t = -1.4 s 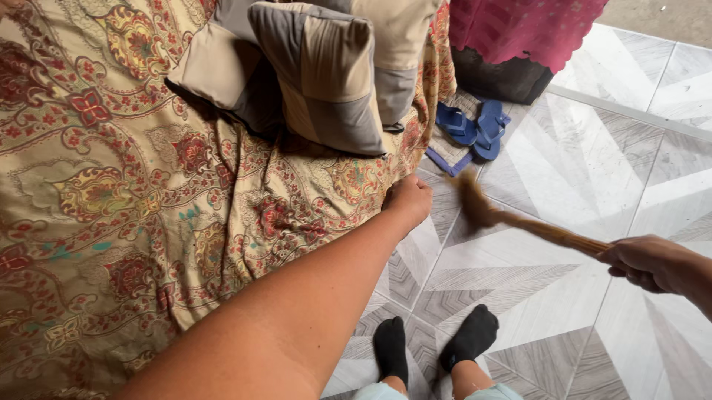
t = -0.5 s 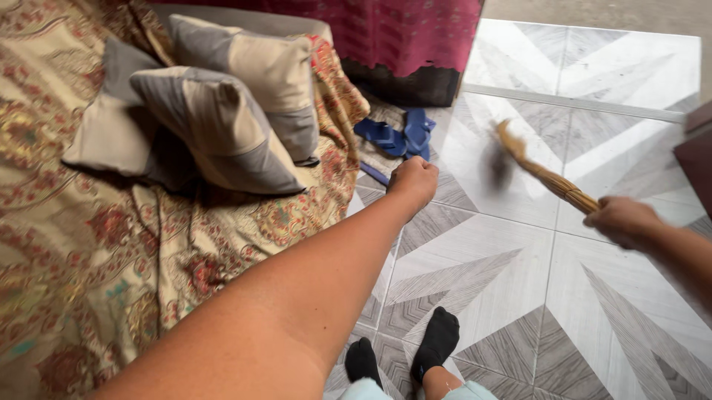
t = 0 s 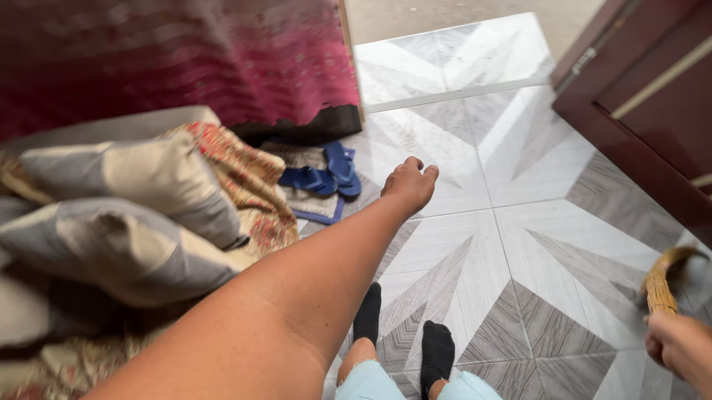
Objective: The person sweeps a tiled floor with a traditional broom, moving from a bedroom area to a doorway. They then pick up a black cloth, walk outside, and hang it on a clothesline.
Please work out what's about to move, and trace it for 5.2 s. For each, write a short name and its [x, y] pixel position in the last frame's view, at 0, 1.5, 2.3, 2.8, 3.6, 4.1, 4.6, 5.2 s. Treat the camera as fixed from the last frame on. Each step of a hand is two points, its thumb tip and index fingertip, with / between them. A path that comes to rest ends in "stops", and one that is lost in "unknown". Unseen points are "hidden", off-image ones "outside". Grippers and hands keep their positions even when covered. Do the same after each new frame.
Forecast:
traditional straw broom: [661, 283] [449, 180] [432, 130] [445, 90] [419, 136] [504, 126] [454, 80] [402, 90]
left hand: [434, 167]/[417, 165] [392, 140]/[390, 143] [388, 118]/[386, 124] [378, 127]/[375, 132] [369, 100]/[368, 107] [381, 88]/[380, 96] [377, 99]/[376, 106] [379, 96]/[379, 103]
right hand: [644, 315]/[650, 323] [486, 218]/[489, 220] [497, 149]/[500, 137] [476, 133]/[480, 125] [473, 133]/[479, 132] [503, 162]/[509, 176] [483, 108]/[481, 118] [432, 119]/[439, 122]

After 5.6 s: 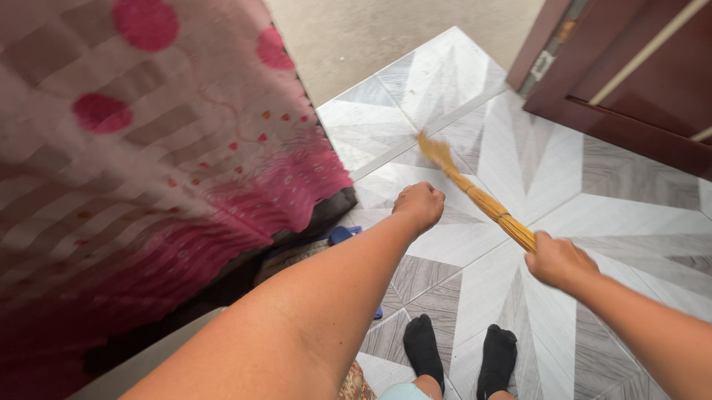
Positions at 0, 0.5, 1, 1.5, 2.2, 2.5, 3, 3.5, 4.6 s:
traditional straw broom: [478, 197] outside [673, 298] outside outside outside outside outside outside
left hand: [437, 193]/[432, 195] [560, 207]/[544, 205] [710, 244]/[686, 240] outside outside outside outside outside outside
right hand: [531, 256]/[540, 249] outside [704, 359]/[701, 365] outside outside outside outside outside outside

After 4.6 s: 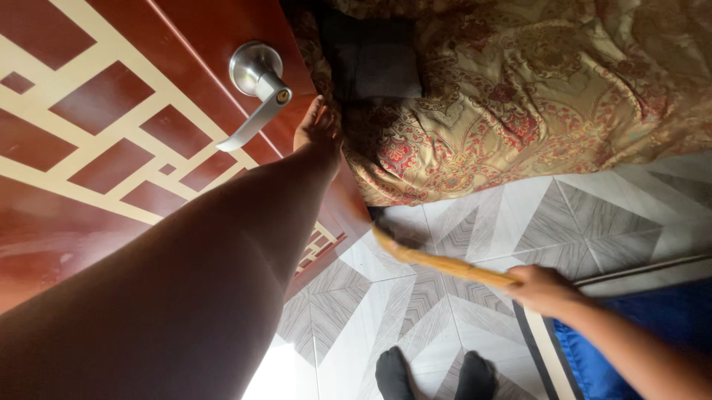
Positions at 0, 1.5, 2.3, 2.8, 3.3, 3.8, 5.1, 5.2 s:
traditional straw broom: [443, 264] outside outside [506, 231] [401, 276] [357, 300] [417, 318] [373, 344]
left hand: [322, 168]/[341, 135] [504, 159]/[492, 147] [484, 168]/[471, 162] [399, 199]/[391, 189] [318, 246]/[309, 230] [300, 274]/[294, 266] [327, 301]/[315, 275] [328, 304]/[316, 277]
right hand: [507, 288]/[512, 293] outside outside [534, 264]/[536, 264] [454, 301]/[464, 300] [403, 328]/[405, 318] [435, 357]/[443, 356] [402, 383]/[410, 376]

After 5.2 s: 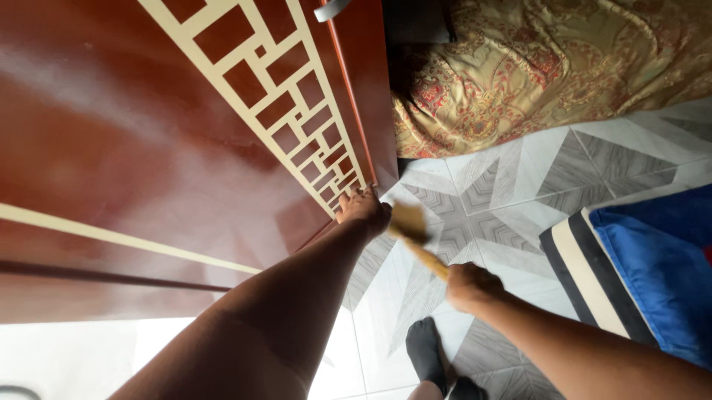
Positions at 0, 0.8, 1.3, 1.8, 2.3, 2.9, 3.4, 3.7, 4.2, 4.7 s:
traditional straw broom: [422, 252] [472, 252] [329, 355] [342, 372] [334, 370] outside outside outside outside outside
left hand: [384, 205]/[369, 187] [370, 255]/[362, 247] [308, 284]/[305, 284] [312, 332]/[308, 329] [275, 344]/[272, 342] [287, 396]/[282, 380] outside outside/[237, 399] outside outside/[292, 398]
right hand: [453, 281]/[458, 278] [486, 279]/[495, 277] [377, 373]/[379, 366] outside outside outside outside outside outside outside

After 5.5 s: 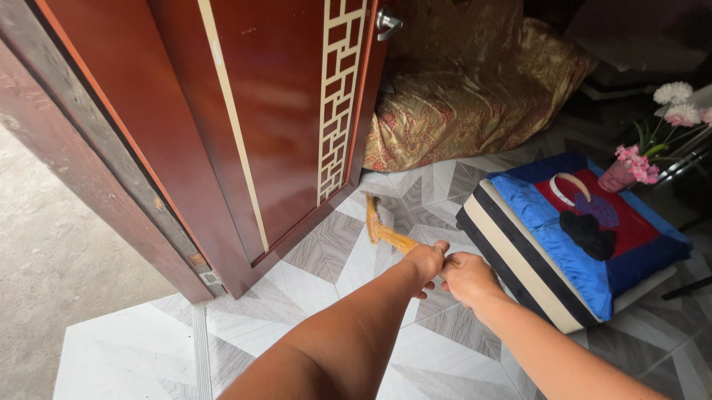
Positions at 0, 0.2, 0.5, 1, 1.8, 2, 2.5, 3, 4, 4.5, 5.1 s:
traditional straw broom: [398, 241] [389, 235] [376, 229] [441, 225] [491, 207] [470, 203] [455, 189] [495, 242] [505, 292] [484, 236] [353, 287]
left hand: [445, 244]/[439, 259] [445, 239]/[434, 248] [434, 231]/[421, 233] [497, 219]/[491, 226] [538, 207]/[532, 215] [514, 200]/[503, 208] [491, 191]/[477, 197] [452, 214]/[448, 224] [488, 252]/[480, 257] [510, 252]/[518, 266] [380, 288]/[382, 293]
right hand: [439, 263]/[440, 272] [431, 255]/[436, 255] [420, 242]/[426, 237] [497, 232]/[499, 232] [544, 216]/[544, 217] [518, 210]/[520, 218] [494, 204]/[492, 208] [504, 260]/[510, 265] [525, 304]/[536, 309] [525, 260]/[519, 265] [491, 282]/[486, 287]

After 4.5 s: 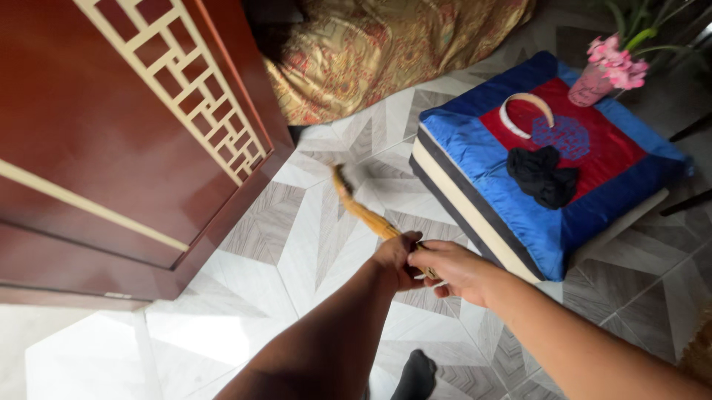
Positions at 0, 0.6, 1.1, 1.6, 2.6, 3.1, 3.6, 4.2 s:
traditional straw broom: [376, 223] [247, 296] [251, 294] [145, 368] [208, 350] [321, 308] outside outside
left hand: [419, 233]/[432, 246] [282, 290]/[283, 296] [240, 307]/[246, 314] [182, 321]/[190, 324] [243, 341]/[250, 346] [296, 355]/[302, 350] outside outside
right hand: [410, 259]/[408, 262] [383, 283]/[383, 285] [364, 295]/[365, 296] [381, 303]/[382, 305] [288, 335]/[304, 353] [324, 342]/[334, 345] outside outside

